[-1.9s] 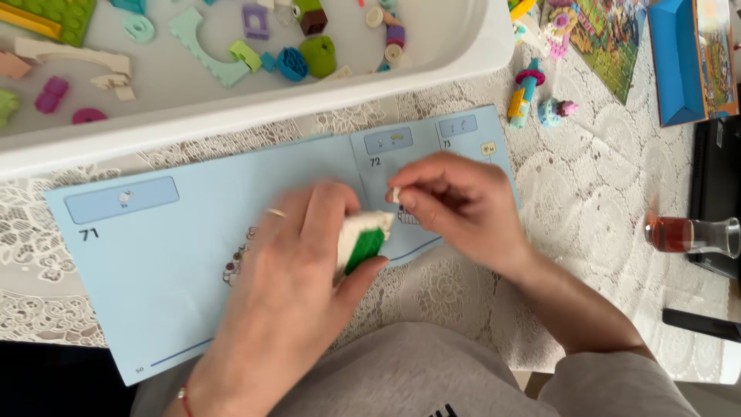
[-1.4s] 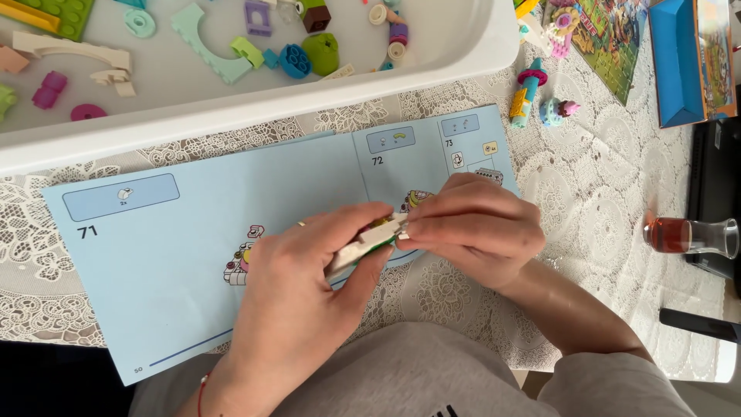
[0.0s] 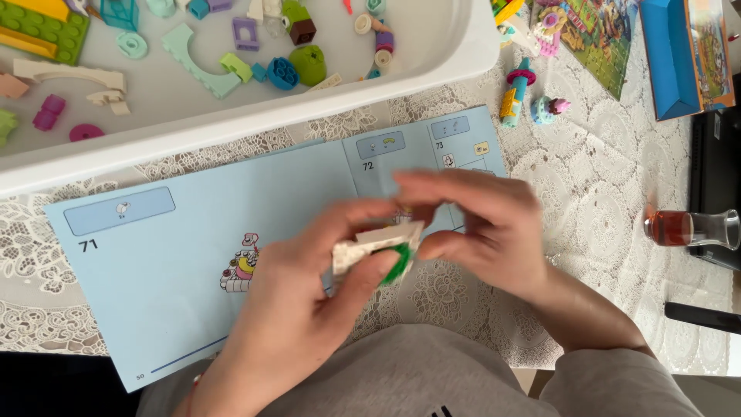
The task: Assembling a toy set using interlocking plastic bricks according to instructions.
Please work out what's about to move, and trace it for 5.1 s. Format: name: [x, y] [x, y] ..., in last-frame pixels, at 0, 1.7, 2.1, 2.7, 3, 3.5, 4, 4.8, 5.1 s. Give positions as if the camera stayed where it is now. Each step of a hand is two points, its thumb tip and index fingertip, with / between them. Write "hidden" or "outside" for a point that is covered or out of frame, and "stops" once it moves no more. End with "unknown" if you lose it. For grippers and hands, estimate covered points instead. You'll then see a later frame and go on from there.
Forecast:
white brick assembly with green oval plate: [377, 253] [353, 211] stops
small white brick: hidden hidden outside [398, 217] [381, 220] [361, 209] [346, 201] hidden hidden
tiny white piece: hidden hidden hidden hidden hidden hidden [406, 159] [389, 207] [377, 216]
left hand: [388, 264]/[387, 212] [118, 243]/[102, 198] unknown
right hand: [422, 249]/[402, 184] outside [353, 5]/outside [405, 276]/[419, 173] [409, 269]/[408, 194] [366, 223]/[366, 211] [409, 156]/[400, 157] [401, 207]/[389, 206] [391, 217]/[387, 211]

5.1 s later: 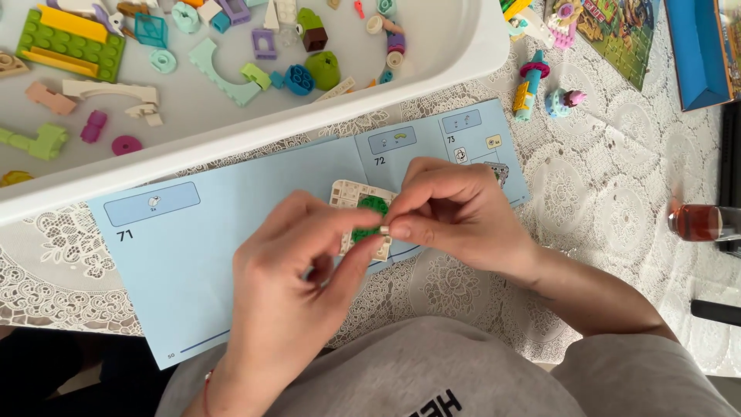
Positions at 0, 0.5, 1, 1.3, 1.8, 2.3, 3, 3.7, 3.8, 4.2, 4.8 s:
small white brick: hidden [332, 229] [337, 226] [335, 223] [331, 217] [327, 210] [323, 247] [299, 227] [309, 230] hidden hidden
tiny white piece: hidden hidden hidden hidden hidden [356, 202] [352, 247] [365, 245] [361, 250] hidden hidden
left hand: [370, 243]/[368, 213] [304, 221]/[370, 207] [326, 235]/[336, 201] [349, 251]/[323, 261] [348, 225]/[320, 235] [300, 210]/[349, 241] [331, 253]/[322, 234] [299, 243]/[322, 229] [314, 253]/[322, 236] [317, 306]/[332, 276] [313, 303]/[331, 260]
right hand: [399, 229]/[394, 224] [447, 60]/[434, 40] [343, 236]/[348, 206] [355, 262]/[354, 243] [350, 237]/[348, 211] [361, 204]/[350, 197] [371, 251]/[359, 238] [374, 255]/[370, 238] [373, 261]/[368, 242] [381, 267]/[357, 242] [379, 253]/[354, 248]

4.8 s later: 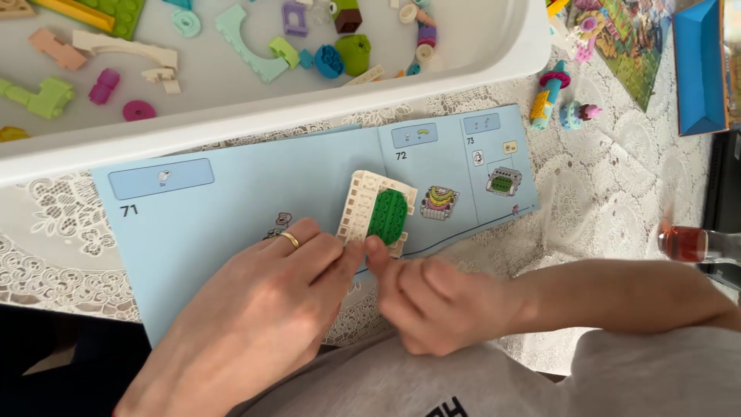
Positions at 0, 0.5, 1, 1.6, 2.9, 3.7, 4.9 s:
left hand: [322, 299]/[347, 255] [334, 284]/[352, 244] [385, 190]/[344, 137] [281, 8]/outside outside [305, 305]/[326, 248] [371, 270]/[369, 252]
right hand: [395, 252]/[371, 244] [412, 259]/[396, 238] [512, 139]/[528, 111] outside outside unknown

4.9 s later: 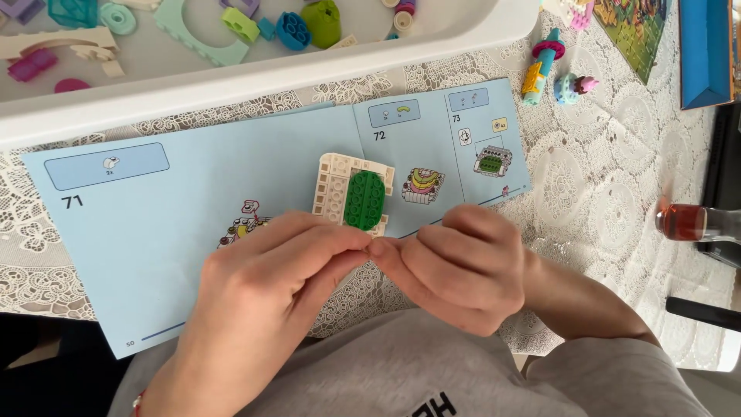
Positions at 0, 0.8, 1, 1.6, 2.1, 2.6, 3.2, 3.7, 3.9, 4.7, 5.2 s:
white brick assembly with green oval plate: [353, 197] [363, 191] [364, 192] [370, 211] [382, 223] [382, 223] [382, 223] [382, 223] [382, 223] [359, 212] [361, 201]
tiny white piece: hidden hidden hidden hidden hidden hidden hidden hidden hidden [410, 231] [419, 211]
left hand: [359, 256]/[356, 236] [327, 241]/[344, 214] [327, 241]/[344, 215] [315, 269]/[336, 230] outside outside outside outside unknown
right hand: [385, 235]/[378, 248] [383, 229]/[368, 230] [381, 228]/[364, 230] [436, 261]/[415, 230] outside outside [201, 62]/[144, 35] [150, 77]/[91, 42] [117, 74]/[92, 44] [421, 233]/[414, 232] [427, 219]/[432, 202]

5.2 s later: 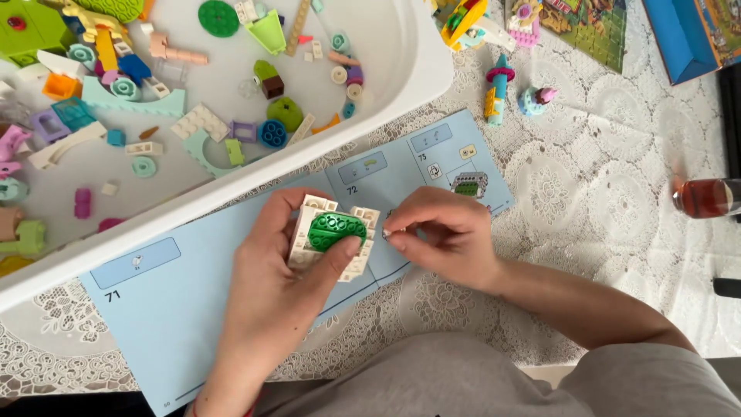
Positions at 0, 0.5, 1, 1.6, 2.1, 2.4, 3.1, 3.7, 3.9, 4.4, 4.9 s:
white brick assembly with green oval plate: [335, 236] [341, 233] [350, 242] [347, 245] [359, 257] [363, 261] [383, 298] [347, 259] [344, 260] [348, 257] [361, 257]
small white slope brick: hidden hidden hidden hidden hidden hidden [417, 254] [390, 217] [382, 212] [384, 231] [383, 249]
left hand: [352, 243]/[334, 212] [365, 235]/[354, 213] [368, 244]/[340, 210] [362, 245]/[324, 212] [373, 262]/[340, 221] [378, 269]/[351, 224] [375, 293]/[373, 285] [320, 285]/[332, 214] [346, 306]/[325, 206] [364, 283]/[342, 229] [373, 278]/[354, 236]
right hand: [396, 238]/[393, 224] [389, 238]/[385, 220] [384, 237]/[376, 208] [380, 237]/[375, 215] [395, 255]/[393, 228] [397, 262]/[393, 235] [412, 254]/[409, 231] [403, 216]/[375, 211] [393, 218]/[370, 185] [394, 235]/[388, 224] [391, 253]/[395, 241]

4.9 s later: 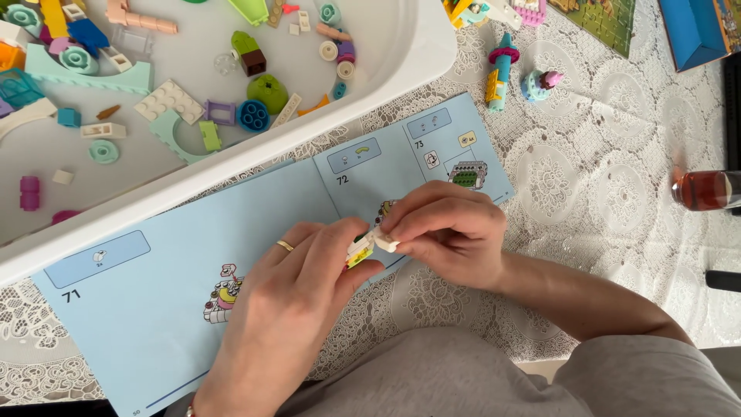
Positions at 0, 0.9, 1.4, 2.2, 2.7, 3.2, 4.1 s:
white brick assembly with green oval plate: [361, 249] [346, 249] [317, 262] [321, 243] [316, 244] [311, 243] [320, 240]
tiny white piece: hidden [419, 201] [393, 192] [384, 207] hidden hidden hidden
left hand: [375, 272]/[356, 228] [369, 253]/[351, 228] [328, 248]/[326, 234] [329, 283]/[323, 248] [307, 285]/[313, 240] [304, 285]/[301, 254] [324, 285]/[314, 214]
right hand: [393, 246]/[398, 233] [401, 230]/[399, 166] [392, 203]/[372, 157] [395, 216]/[384, 196] [356, 289]/[344, 275] [345, 280]/[330, 277] [389, 341]/[406, 302]

